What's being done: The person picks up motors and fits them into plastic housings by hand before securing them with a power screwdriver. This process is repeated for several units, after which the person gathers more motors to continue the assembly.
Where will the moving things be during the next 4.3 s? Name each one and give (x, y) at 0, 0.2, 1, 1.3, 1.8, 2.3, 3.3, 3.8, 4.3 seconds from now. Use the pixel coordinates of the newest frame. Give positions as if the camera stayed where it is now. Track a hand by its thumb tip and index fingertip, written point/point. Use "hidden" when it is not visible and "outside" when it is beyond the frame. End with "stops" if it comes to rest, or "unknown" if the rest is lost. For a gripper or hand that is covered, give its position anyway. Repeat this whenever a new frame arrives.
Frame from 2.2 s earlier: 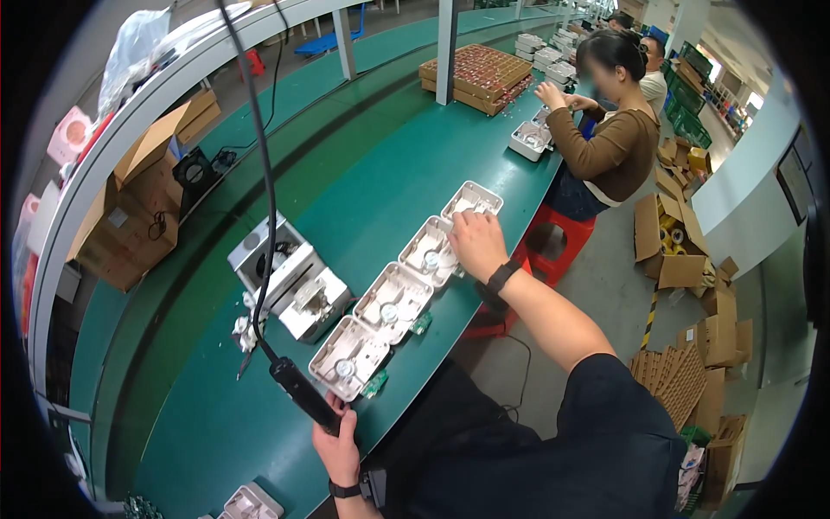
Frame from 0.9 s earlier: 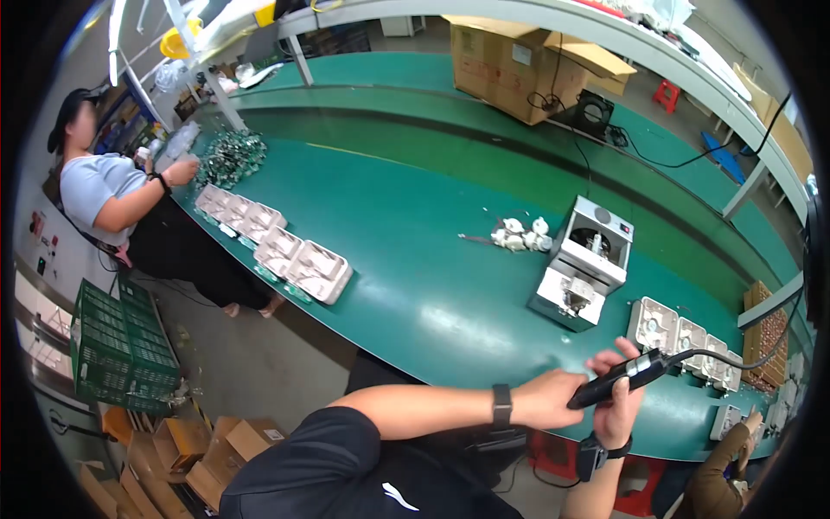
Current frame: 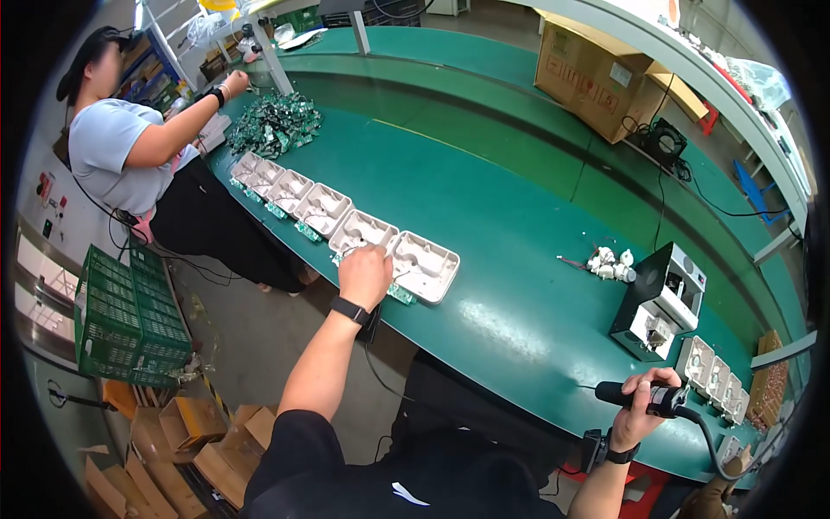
black power screwdriver: (642, 397) (642, 398) (639, 406) (650, 404) (692, 411) (701, 319) (679, 345) stops
white plastic housing with circuit board: (424, 266) (423, 259) (464, 293) (549, 350) (619, 391) stops
white plastic housing with circuit board: (363, 237) (363, 232) (398, 263) (477, 312) (564, 363) (587, 368) stops
white plastic housing with circuit board: (323, 209) (323, 209) (355, 229) (429, 272) (521, 327) (536, 333) stops
white plastic housing with circuit board: (289, 191) (289, 191) (314, 205) (378, 236) (466, 286) (473, 291) (487, 300) stops
small white motor with wires: hidden hidden hidden hidden hidden hidden hidden (593, 255) (589, 231)
small white motor with wires: hidden hidden hidden hidden hidden hidden hidden (603, 217) (553, 219)
left hand: (388, 260)/(380, 259) (386, 251)/(378, 252) (328, 226)/(326, 219) (401, 268)/(396, 254) (494, 326)/(487, 303) (562, 301)/(565, 274) (585, 283)/(600, 271) (596, 208)/(599, 202) (539, 205)/(556, 209)
right hand: (643, 383)/(660, 371) (643, 385)/(658, 372) (638, 388)/(649, 381) (649, 385)/(661, 379) (692, 393)/(699, 390) (699, 300)/(699, 304) (647, 334)/(660, 321) (596, 265)/(613, 239) (575, 251)/(575, 221)

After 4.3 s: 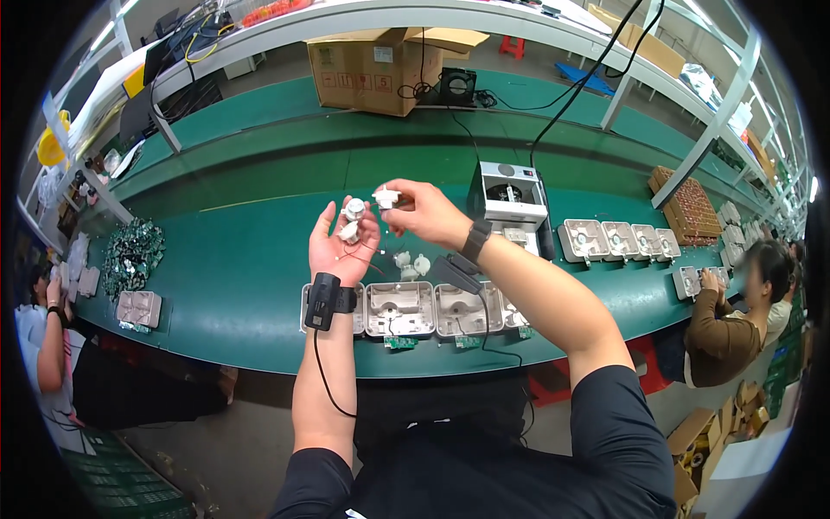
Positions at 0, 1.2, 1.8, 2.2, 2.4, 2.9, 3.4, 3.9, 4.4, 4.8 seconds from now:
small white motor with wires: (386, 199) (436, 229) (468, 336) (487, 362) (516, 336) (522, 307) stops
small white motor with wires: (354, 209) (419, 295) (451, 347) (474, 360) (479, 357) (469, 358) (462, 345) (457, 339) (459, 340) (501, 315)
small white motor with wires: (349, 232) (406, 308) hidden hidden hidden (443, 383) (436, 372) (413, 376) (415, 383) (388, 383)
left hand: (335, 204)/(352, 199) (394, 265)/(422, 273) (452, 324)/(467, 327) (479, 346)/(485, 352) (481, 350)/(491, 356) (460, 360)/(478, 352) (446, 347)/(469, 337) (417, 350)/(449, 341) (419, 355)/(443, 367) (393, 357)/(402, 374)
right hand: (386, 223)/(374, 198) (435, 247)/(429, 223) (471, 345)/(470, 313) (494, 363)/(494, 342) (518, 347)/(524, 326) (527, 317)/(525, 302) (518, 325)/(517, 308) (464, 365)/(458, 340) (465, 365)/(466, 344) (502, 334)/(509, 318)

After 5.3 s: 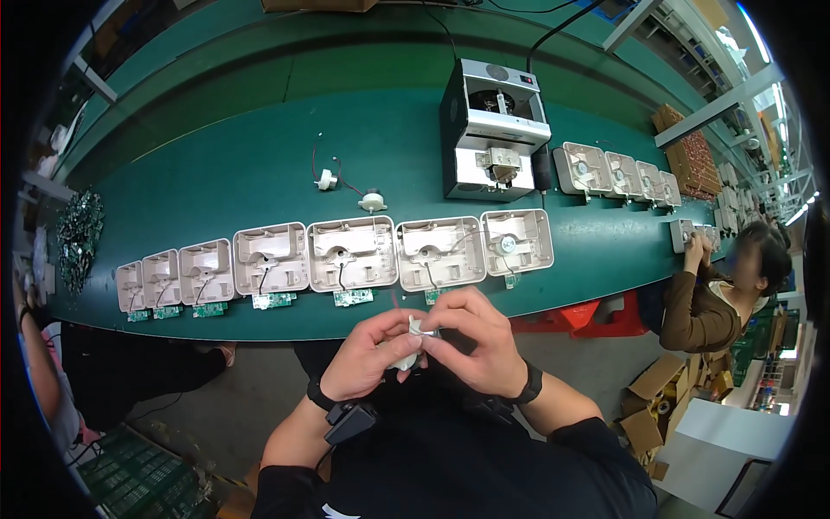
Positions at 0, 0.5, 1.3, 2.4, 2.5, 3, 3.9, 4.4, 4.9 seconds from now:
small white motor with wires: (421, 330) (415, 352) (434, 264) (429, 256) stops
small white motor with wires: (403, 358) (390, 368) (383, 333) (340, 330) (334, 301) (336, 283) (341, 257) stops
small white motor with wires: hidden hidden (373, 357) (337, 365) (340, 364) (323, 361) (331, 349) (326, 353) (257, 268)
left hand: (416, 331)/(432, 318) (398, 327)/(425, 348) (391, 333)/(406, 326) (322, 324)/(361, 313) (321, 324)/(356, 318) (316, 358)/(327, 335) (325, 346)/(336, 320) (341, 359)/(333, 332) (258, 277)/(254, 258)
right hand: (429, 340)/(431, 320) (429, 361)/(421, 337) (443, 275)/(434, 255) (367, 337)/(347, 315) (361, 314)/(341, 291) (355, 265)/(343, 250) (335, 343)/(319, 331) (328, 350)/(323, 339) (468, 299)/(470, 288)

